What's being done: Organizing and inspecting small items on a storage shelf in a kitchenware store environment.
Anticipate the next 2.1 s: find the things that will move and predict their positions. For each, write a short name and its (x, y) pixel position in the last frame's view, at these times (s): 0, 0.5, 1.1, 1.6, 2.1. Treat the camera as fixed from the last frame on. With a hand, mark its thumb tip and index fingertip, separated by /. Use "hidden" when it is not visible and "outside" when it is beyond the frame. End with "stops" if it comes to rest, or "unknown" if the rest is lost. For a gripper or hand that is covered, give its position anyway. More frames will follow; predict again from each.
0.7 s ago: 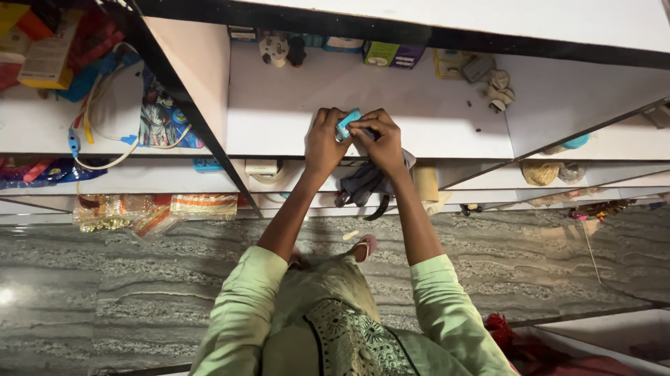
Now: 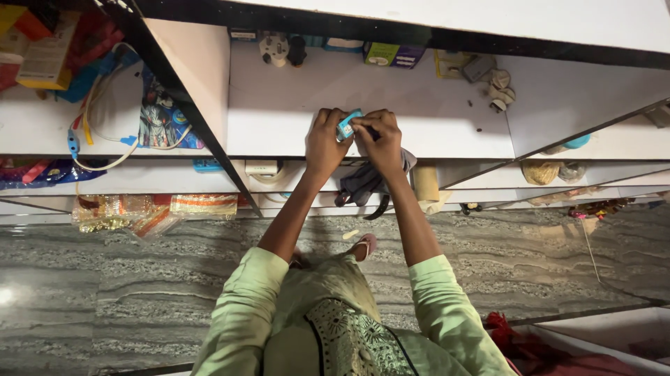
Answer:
dark gray cloth: (367, 182) (368, 183) (367, 183) (368, 183) (385, 173)
right hand: (354, 129)/(355, 120) (355, 129)/(356, 120) (359, 121)/(363, 113) (354, 129)/(354, 119) (430, 105)/(432, 100)

